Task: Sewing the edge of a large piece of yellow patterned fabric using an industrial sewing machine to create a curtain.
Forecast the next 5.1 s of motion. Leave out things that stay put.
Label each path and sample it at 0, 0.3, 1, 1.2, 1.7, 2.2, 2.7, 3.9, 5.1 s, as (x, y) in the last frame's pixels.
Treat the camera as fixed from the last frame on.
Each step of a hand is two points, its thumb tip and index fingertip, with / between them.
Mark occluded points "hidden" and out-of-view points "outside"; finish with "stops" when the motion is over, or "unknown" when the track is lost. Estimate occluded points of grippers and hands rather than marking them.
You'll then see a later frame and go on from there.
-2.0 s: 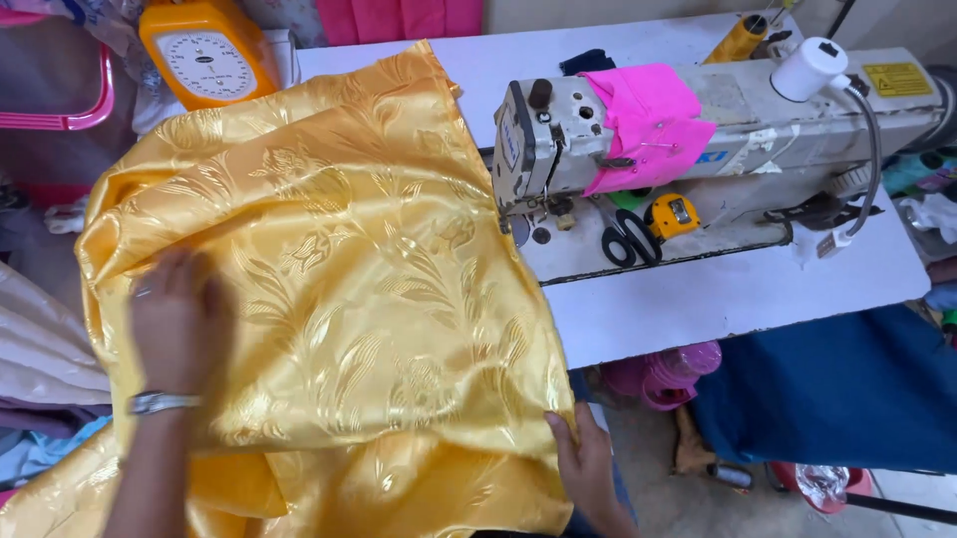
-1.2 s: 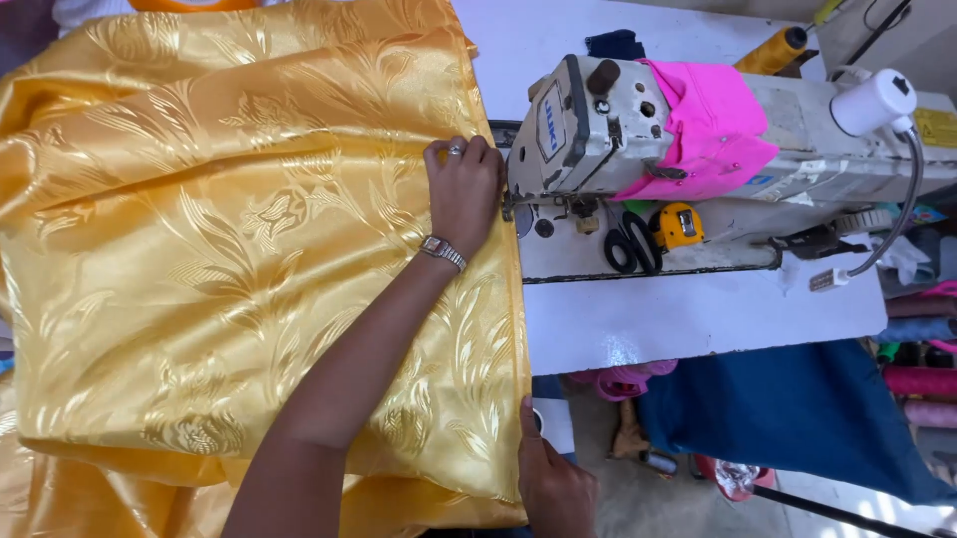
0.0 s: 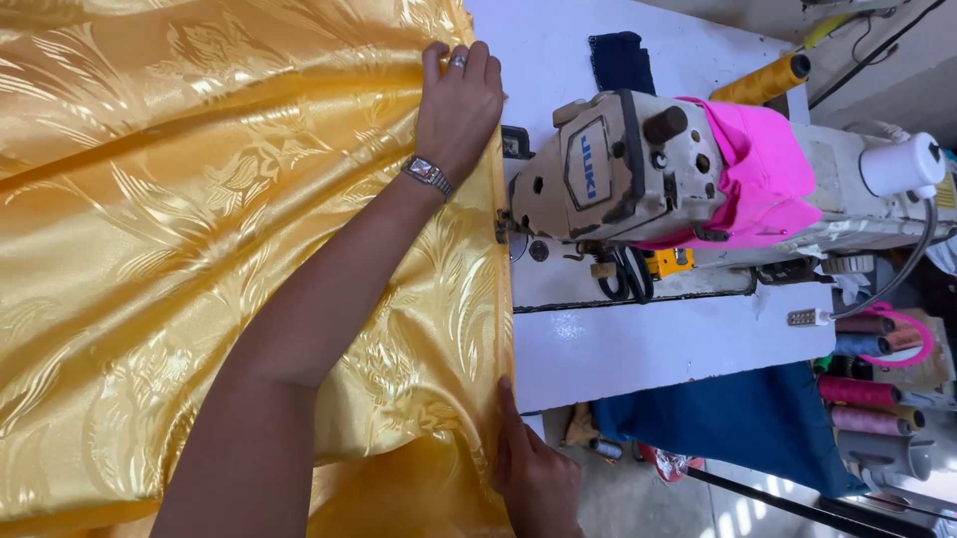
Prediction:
yellow patterned satin fabric: (247, 254) (244, 242) (222, 296) (238, 285) (244, 274) (257, 259) (266, 247) (213, 290) (239, 268)
left hand: (503, 87)/(488, 71) (506, 72)/(492, 45) (171, 303)/(34, 234) (179, 224)/(61, 133) (523, 200)/(515, 180) (520, 158)/(509, 162) (526, 124)/(509, 126) (520, 190)/(492, 166) (524, 163)/(502, 143)
right hand: (508, 429)/(505, 388) (505, 419)/(508, 371) (546, 446)/(553, 413) (532, 454)/(540, 422) (524, 454)/(535, 422) (527, 442)/(532, 411) (521, 428)/(530, 391) (529, 437)/(540, 399) (514, 407)/(522, 361)

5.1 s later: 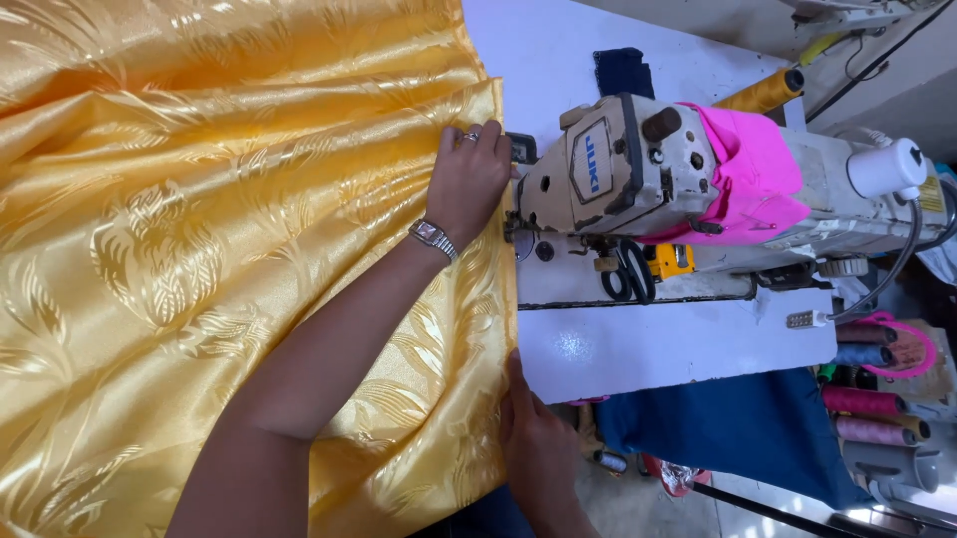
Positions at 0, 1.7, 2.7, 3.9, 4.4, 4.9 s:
yellow patterned satin fabric: (247, 262) (271, 281) (240, 287) (259, 283) (273, 257) (289, 216)
left hand: (518, 169)/(497, 150) (147, 193)/(57, 104) (518, 204)/(516, 190) (490, 143)/(502, 145) (524, 127)/(505, 104) (521, 91)/(504, 69)
right hand: (505, 403)/(514, 358) outside/(560, 529) (540, 489)/(539, 450) (516, 449)/(518, 406) (517, 415)/(523, 369) (514, 371)/(526, 324)

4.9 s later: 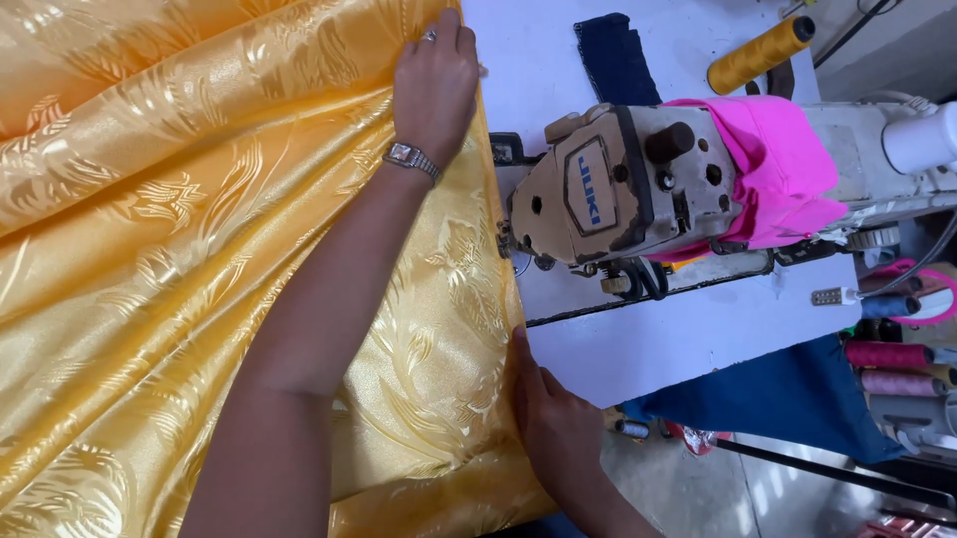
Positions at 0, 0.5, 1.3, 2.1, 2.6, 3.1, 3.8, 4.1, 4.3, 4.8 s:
yellow patterned satin fabric: (247, 254) (174, 284) (205, 303) (207, 280) (148, 358) (254, 365) (220, 301) (192, 337) (200, 331) (215, 330)
left hand: (485, 71)/(462, 50) (458, 47)/(466, 22) (498, 174)/(473, 167) (489, 118)/(466, 94) (235, 509)/(82, 512) (65, 282)/outside (343, 311)/(346, 281) (502, 210)/(505, 197) (498, 201)/(495, 199) (482, 167)/(488, 164)
right hand: (515, 381)/(522, 334) (529, 402)/(531, 367) (526, 436)/(531, 397) (510, 393)/(517, 351) (511, 473)/(520, 480) unknown

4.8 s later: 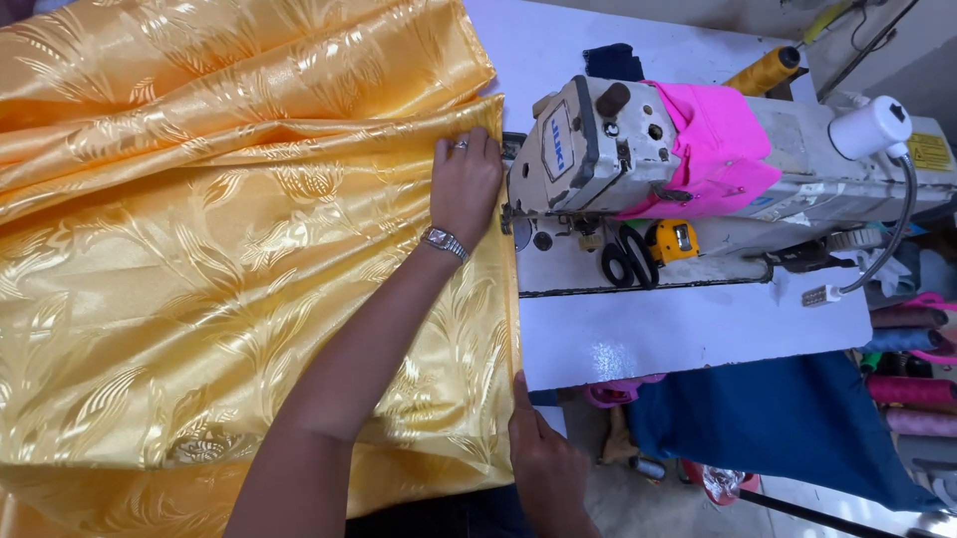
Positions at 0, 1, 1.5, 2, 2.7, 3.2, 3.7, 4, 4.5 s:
yellow patterned satin fabric: (254, 262) (254, 262) (238, 285) (261, 267) (278, 257) (248, 249) (212, 285) (290, 325) (287, 276)
left hand: (485, 159)/(491, 156) (481, 103)/(485, 101) (500, 192)/(484, 174) (479, 170)/(487, 168) (478, 123)/(486, 125) (502, 116)/(492, 90) (231, 456)/(124, 437) (165, 285)/(78, 247) (139, 293)/(106, 224)
right hand: (519, 416)/(522, 380) (510, 385)/(512, 348) (521, 417)/(519, 382) (514, 410)/(517, 375) (513, 381)/(515, 339) (497, 355)/(513, 315) (403, 517)/(397, 481) (673, 501)/(670, 508) (540, 435)/(534, 418)

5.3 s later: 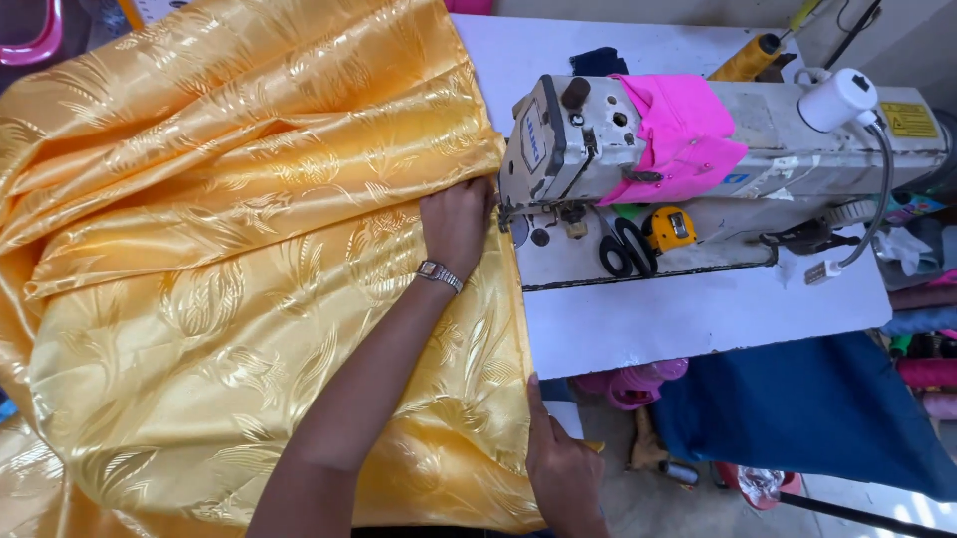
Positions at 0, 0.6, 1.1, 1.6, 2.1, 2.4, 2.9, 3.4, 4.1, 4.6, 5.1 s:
yellow patterned satin fabric: (269, 269) (284, 261) (311, 252) (328, 232) (291, 233) (274, 278) (278, 284) (299, 270) (304, 262) (227, 290) (286, 320)
left hand: (490, 196)/(482, 199) (478, 163)/(479, 157) (478, 137)/(478, 129) (475, 99)/(468, 95) (464, 78)/(462, 78) (455, 111)/(466, 87) (492, 190)/(486, 189) (502, 173)/(486, 157) (484, 112)/(482, 112) (397, 337)/(356, 285) (169, 281)/(104, 236)
right hand: (549, 433)/(534, 385) (527, 406)/(524, 367) (519, 381)/(520, 341) (503, 339)/(511, 298) (503, 321)/(511, 281) (518, 358)/(514, 322) (518, 386)/(514, 348) (515, 361)/(514, 323) (511, 313)/(511, 276) (499, 443)/(498, 428) (712, 473)/(707, 481)

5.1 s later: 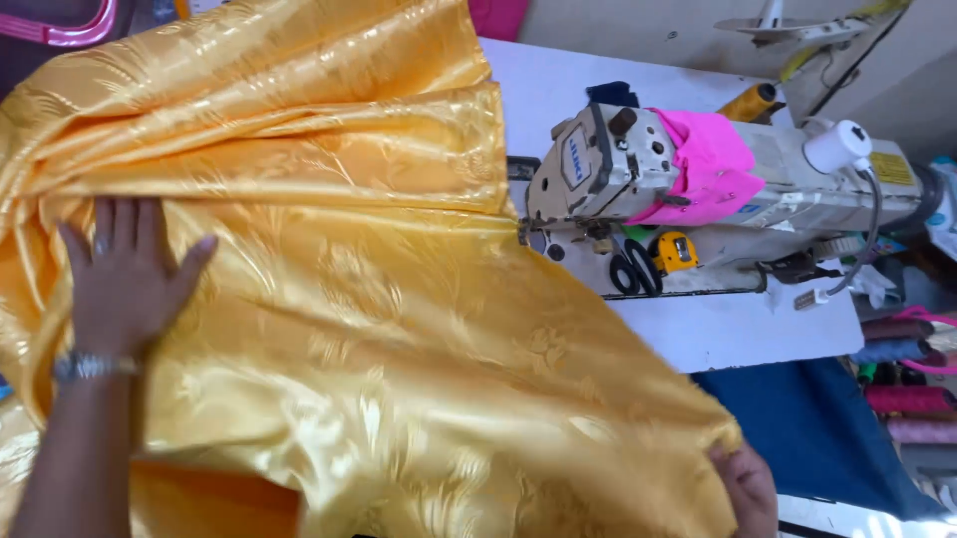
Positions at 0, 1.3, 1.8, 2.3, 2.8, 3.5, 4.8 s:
yellow patterned satin fabric: (314, 291) (315, 251) (328, 252) (342, 243) (353, 236) (321, 242) (337, 249)
left hand: (213, 241)/(148, 195) (511, 189)/(516, 189) (504, 165)/(512, 168) (506, 140)/(509, 148) (523, 113)/(508, 112) (507, 81)/(510, 71) (511, 142)/(511, 148)
right hand: (699, 463)/(694, 472) (557, 419)/(556, 377) (553, 398)/(544, 359) (534, 367)/(534, 333) (529, 326)/(528, 292) (529, 313)/(530, 274) (530, 344)/(534, 308)

